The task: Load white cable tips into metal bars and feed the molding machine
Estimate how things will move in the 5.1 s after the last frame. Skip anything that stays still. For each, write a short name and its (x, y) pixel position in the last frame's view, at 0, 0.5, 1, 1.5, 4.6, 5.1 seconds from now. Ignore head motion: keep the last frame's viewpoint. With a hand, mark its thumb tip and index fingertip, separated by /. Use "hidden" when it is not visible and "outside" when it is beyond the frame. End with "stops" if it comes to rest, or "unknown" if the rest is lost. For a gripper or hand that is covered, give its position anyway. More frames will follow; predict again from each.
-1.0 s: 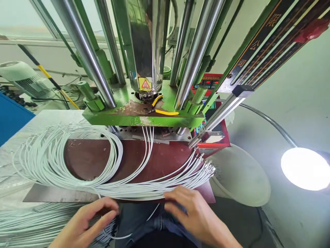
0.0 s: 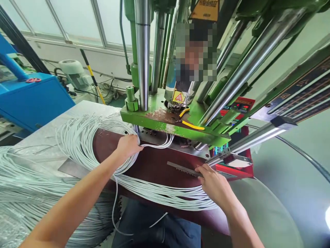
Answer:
bunch of four white cables: (152, 146) (162, 161) stops
bunch of four white cables: hidden hidden hidden hidden (213, 247) (202, 237)
left hand: (143, 148)/(138, 147) (153, 173)/(152, 175) (148, 193)/(146, 190) (145, 186)/(144, 189) unknown
right hand: (201, 176)/(194, 171) (186, 183)/(192, 190) (189, 175)/(192, 172) (175, 179)/(174, 173) (200, 196)/(186, 198) (193, 194)/(182, 180)

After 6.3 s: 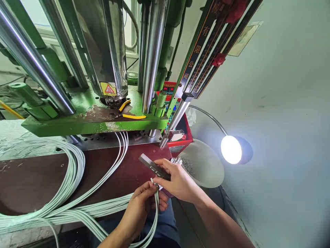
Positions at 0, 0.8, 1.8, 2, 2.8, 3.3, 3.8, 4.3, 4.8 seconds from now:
left hand: (159, 185)/(161, 192) (163, 184)/(162, 196) (162, 184)/(162, 194) (160, 182)/(161, 194) (162, 183)/(162, 197) (162, 182)/(159, 192) (161, 181)/(158, 194) (156, 182)/(154, 180) (155, 182)/(152, 188)
right hand: (156, 181)/(151, 168) (158, 172)/(149, 165) (159, 172)/(150, 163) (161, 171)/(151, 164) (160, 172)/(150, 164) (159, 173)/(149, 163) (157, 174)/(147, 163) (162, 172)/(152, 163) (159, 174)/(147, 165)

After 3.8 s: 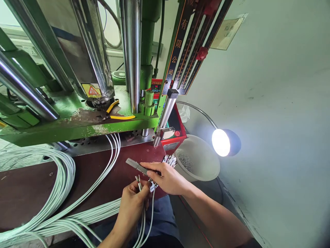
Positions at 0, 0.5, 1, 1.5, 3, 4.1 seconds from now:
slotted metal bar: (144, 170) (148, 167) (144, 171) (142, 172) (143, 169) (136, 165)
bunch of four white cables: (108, 169) (108, 169) (108, 169) (108, 169) (108, 169) (112, 160)
bunch of four white cables: (145, 217) (147, 214) (146, 215) (145, 216) (145, 212) (141, 193)
left hand: (153, 181)/(151, 194) (147, 182)/(146, 181) (146, 182)/(145, 189) (148, 179)/(144, 190) (144, 178)/(140, 190) (105, 139)/(103, 141)
right hand: (149, 174)/(139, 164) (154, 171)/(144, 163) (151, 174)/(139, 166) (150, 175)/(138, 167) (146, 182)/(134, 171) (142, 169)/(135, 167)

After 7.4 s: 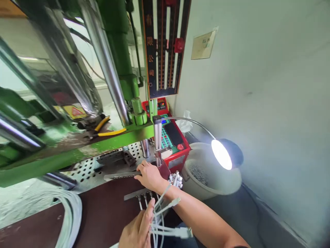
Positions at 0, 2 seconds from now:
bunch of four white cables: (156, 222) (83, 211)
left hand: (150, 226)/(158, 204) (106, 229)/outside
right hand: (135, 178)/(137, 173) (142, 182)/(141, 181)

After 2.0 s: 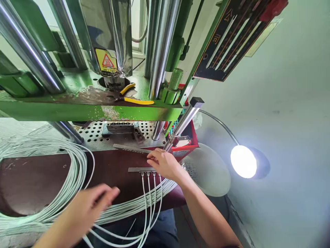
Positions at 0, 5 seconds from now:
bunch of four white cables: (152, 203) (107, 168)
left hand: (114, 191)/(106, 208) (127, 133)/(132, 130)

